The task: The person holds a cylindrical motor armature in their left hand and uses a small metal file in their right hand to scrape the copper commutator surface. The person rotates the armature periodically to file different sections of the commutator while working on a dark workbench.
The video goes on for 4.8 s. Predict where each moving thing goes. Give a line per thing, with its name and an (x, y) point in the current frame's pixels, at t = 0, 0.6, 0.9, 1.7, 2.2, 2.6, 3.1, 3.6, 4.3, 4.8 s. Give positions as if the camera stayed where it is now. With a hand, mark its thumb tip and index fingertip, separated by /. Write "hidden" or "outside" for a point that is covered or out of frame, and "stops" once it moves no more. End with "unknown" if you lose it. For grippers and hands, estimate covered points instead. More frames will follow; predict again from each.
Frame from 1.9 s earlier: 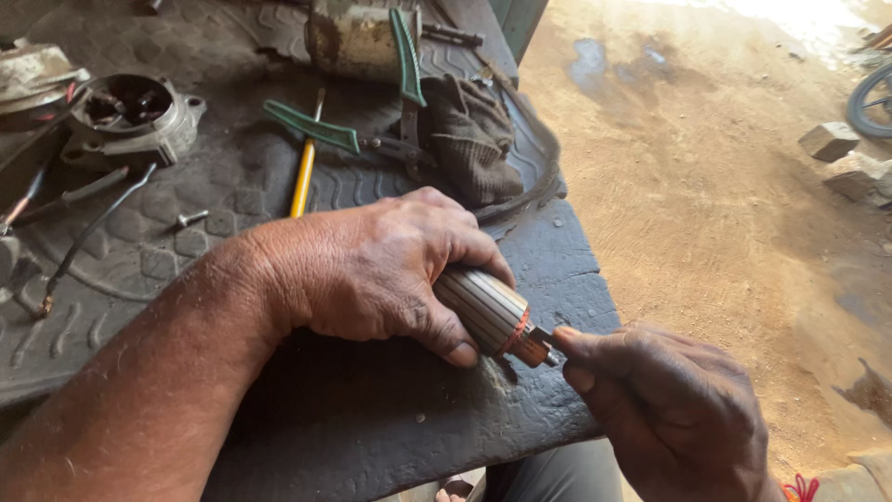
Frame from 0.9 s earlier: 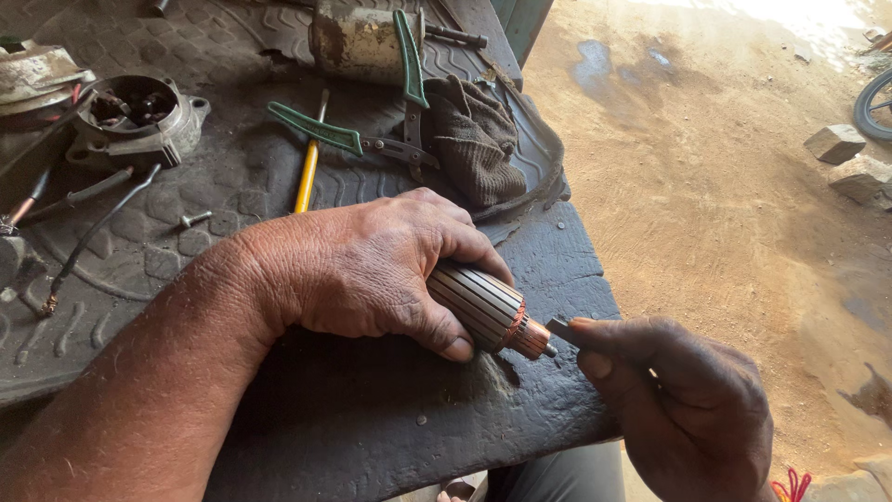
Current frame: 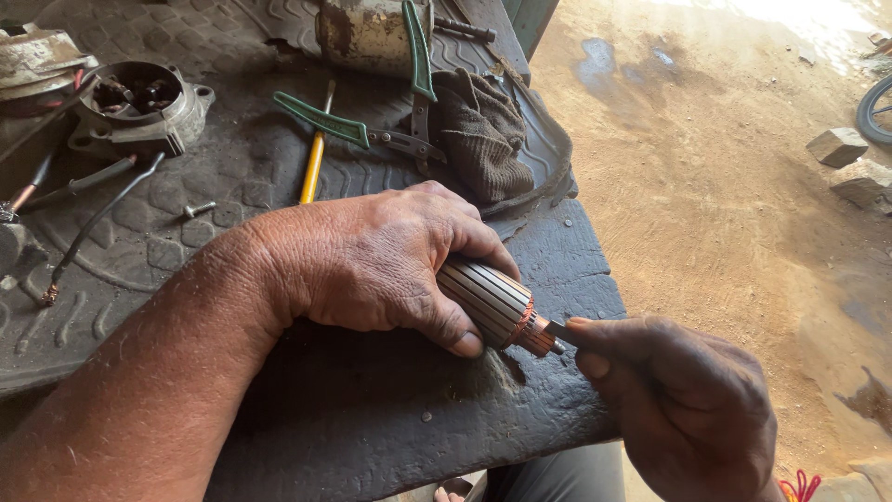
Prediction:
cylindrical motor armature with copper commutator: (485, 300) (493, 306) (497, 309) (506, 324) (503, 317) (503, 315) (501, 312) (508, 315) (503, 313) (502, 306)
small flat metal file: (563, 333) (561, 343) (565, 350) (666, 356) (590, 361) (591, 362) (571, 348) (582, 366) (768, 413) (733, 412)
left hand: (471, 364)/(510, 283) (472, 369)/(516, 289) (476, 373)/(522, 290) (475, 386)/(537, 300) (479, 384)/(536, 296) (477, 383)/(534, 300) (480, 377)/(526, 295) (484, 378)/(533, 298) (486, 375)/(533, 312) (485, 378)/(535, 275)
right hand: (589, 357)/(578, 336) (592, 373)/(584, 352) (590, 387)/(588, 365) (683, 393)/(692, 349) (617, 390)/(607, 353) (619, 392)/(609, 355) (598, 371)/(590, 338) (607, 407)/(601, 360) (777, 444)/(782, 416) (715, 415)/(698, 368)

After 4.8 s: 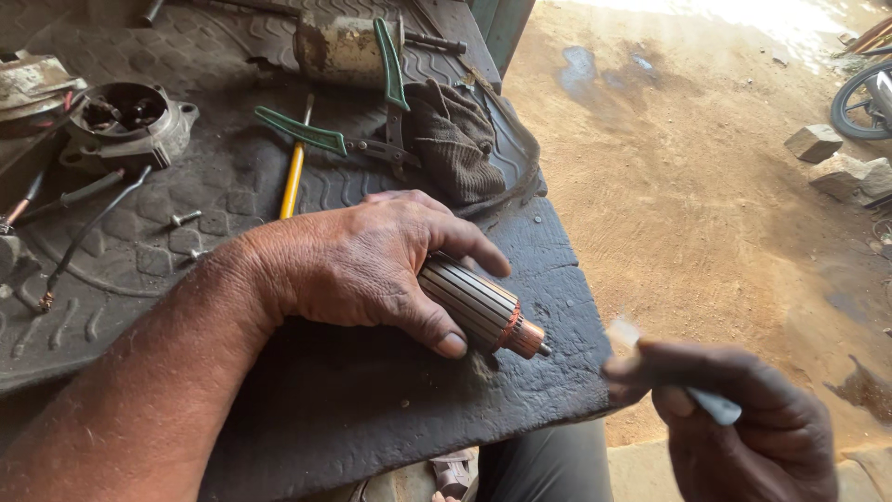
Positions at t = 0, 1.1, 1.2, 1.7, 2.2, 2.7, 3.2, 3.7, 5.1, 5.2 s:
small flat metal file: (686, 388) (568, 326) (563, 323) (570, 336) (542, 328) (600, 345) (540, 326) (536, 327) (537, 315) (532, 314)
left hand: (454, 364)/(501, 269) (450, 360)/(489, 281) (453, 357)/(490, 281) (449, 354)/(486, 282) (450, 354)/(487, 284) (448, 347)/(487, 285) (443, 349)/(484, 286) (445, 350)/(482, 282) (446, 335)/(486, 275) (444, 335)/(485, 274)
right hand: (670, 391)/(654, 350) (598, 340)/(614, 318) (586, 338)/(593, 306) (565, 339)/(565, 318) (558, 338)/(556, 314) (617, 362)/(612, 336) (561, 342)/(554, 321) (553, 340)/(548, 320) (560, 336)/(550, 314) (558, 333)/(548, 314)

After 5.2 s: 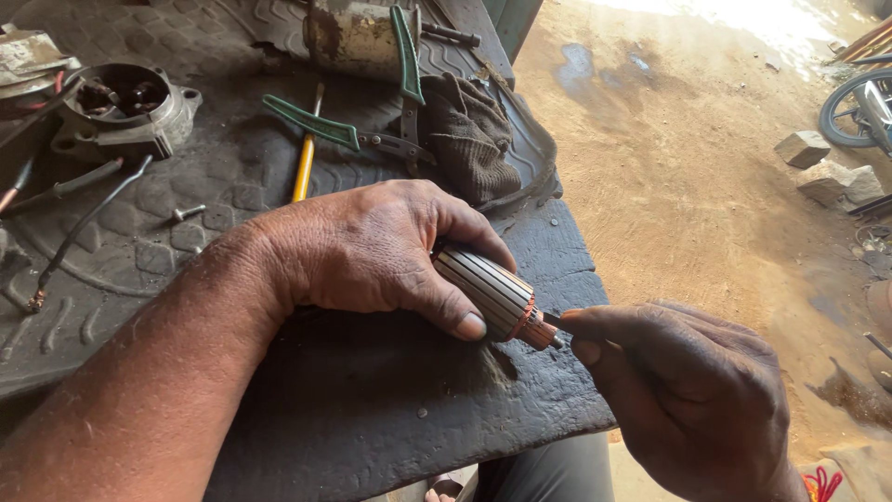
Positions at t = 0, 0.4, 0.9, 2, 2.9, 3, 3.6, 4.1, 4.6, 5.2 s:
small flat metal file: (560, 322) (555, 321) (593, 353) (546, 320) (563, 331) (559, 329) (555, 325) (559, 323) (600, 324) (560, 324)
left hand: (472, 344)/(508, 279) (470, 343)/(508, 280) (471, 338)/(503, 276) (471, 342)/(504, 281) (469, 340)/(502, 277) (468, 340)/(501, 277) (471, 340)/(491, 267) (477, 332)/(497, 271) stops
right hand: (587, 343)/(578, 323) (580, 342)/(570, 321) (615, 375)/(604, 356) (577, 345)/(558, 324) (588, 353)/(577, 329) (587, 351)/(571, 324) (579, 348)/(564, 326) (587, 346)/(572, 326) (622, 348)/(613, 327) (587, 345)/(575, 323)

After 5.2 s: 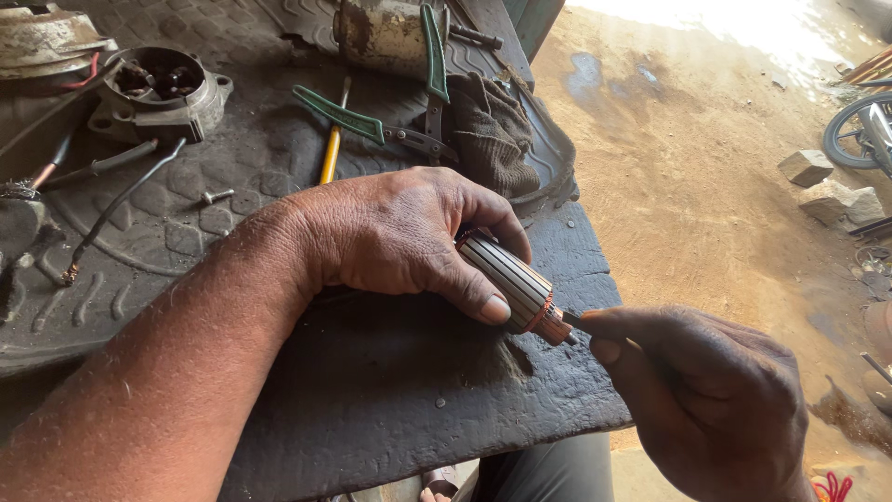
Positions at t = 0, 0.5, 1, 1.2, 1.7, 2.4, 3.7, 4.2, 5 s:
cylindrical motor armature with copper commutator: (506, 282) (506, 282) (513, 278) (508, 284) (516, 276) stops
small flat metal file: (581, 323) (581, 324) (582, 317) (636, 356) (599, 318) (584, 313) (606, 312) (584, 307) (578, 307)
left hand: (499, 326)/(521, 266) (498, 326)/(520, 265) (510, 318)/(526, 264) (505, 319)/(521, 268) (528, 309)/(530, 263) (521, 302)/(526, 265) (544, 269)/(525, 254) (551, 256)/(519, 256) (547, 262)/(518, 256)
right hand: (607, 345)/(597, 323) (602, 346)/(594, 326) (609, 346)/(599, 324) (655, 371)/(649, 349) (624, 336)/(614, 318) (605, 330)/(597, 311) (626, 333)/(624, 311) (601, 322)/(600, 304) (596, 324)/(593, 306)

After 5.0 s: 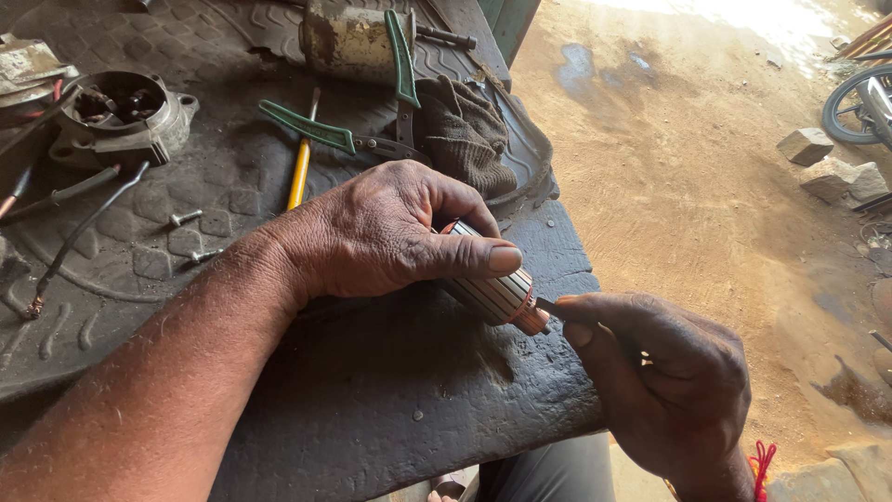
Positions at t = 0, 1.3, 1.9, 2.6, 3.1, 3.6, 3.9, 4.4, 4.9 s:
small flat metal file: (556, 310) (547, 319) (540, 314) (583, 332) (539, 316) (537, 315) (553, 336) (544, 313) (541, 316)
right hand: (575, 327)/(571, 308) (566, 335)/(564, 317) (561, 333)/(556, 313) (608, 350)/(603, 328) (559, 330)/(555, 313) (559, 330)/(552, 313) (584, 360)/(578, 338) (569, 333)/(565, 314) (562, 333)/(557, 313)

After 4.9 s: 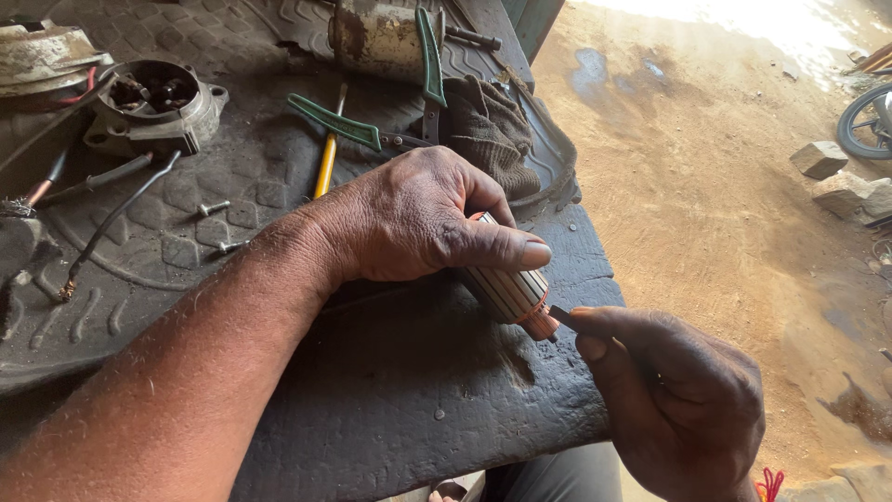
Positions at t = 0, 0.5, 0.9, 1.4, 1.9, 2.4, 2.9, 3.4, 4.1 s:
small flat metal file: (569, 319) (564, 315) (602, 376) (571, 316) (567, 319) (561, 318) (615, 353) (573, 314) (562, 315)
right hand: (589, 337)/(586, 317) (584, 334)/(578, 314) (628, 384)/(625, 367) (591, 332)/(587, 313) (588, 338)/(584, 318) (579, 334)/(578, 316) (628, 373)/(628, 352) (591, 333)/(585, 313) (582, 335)/(576, 313)

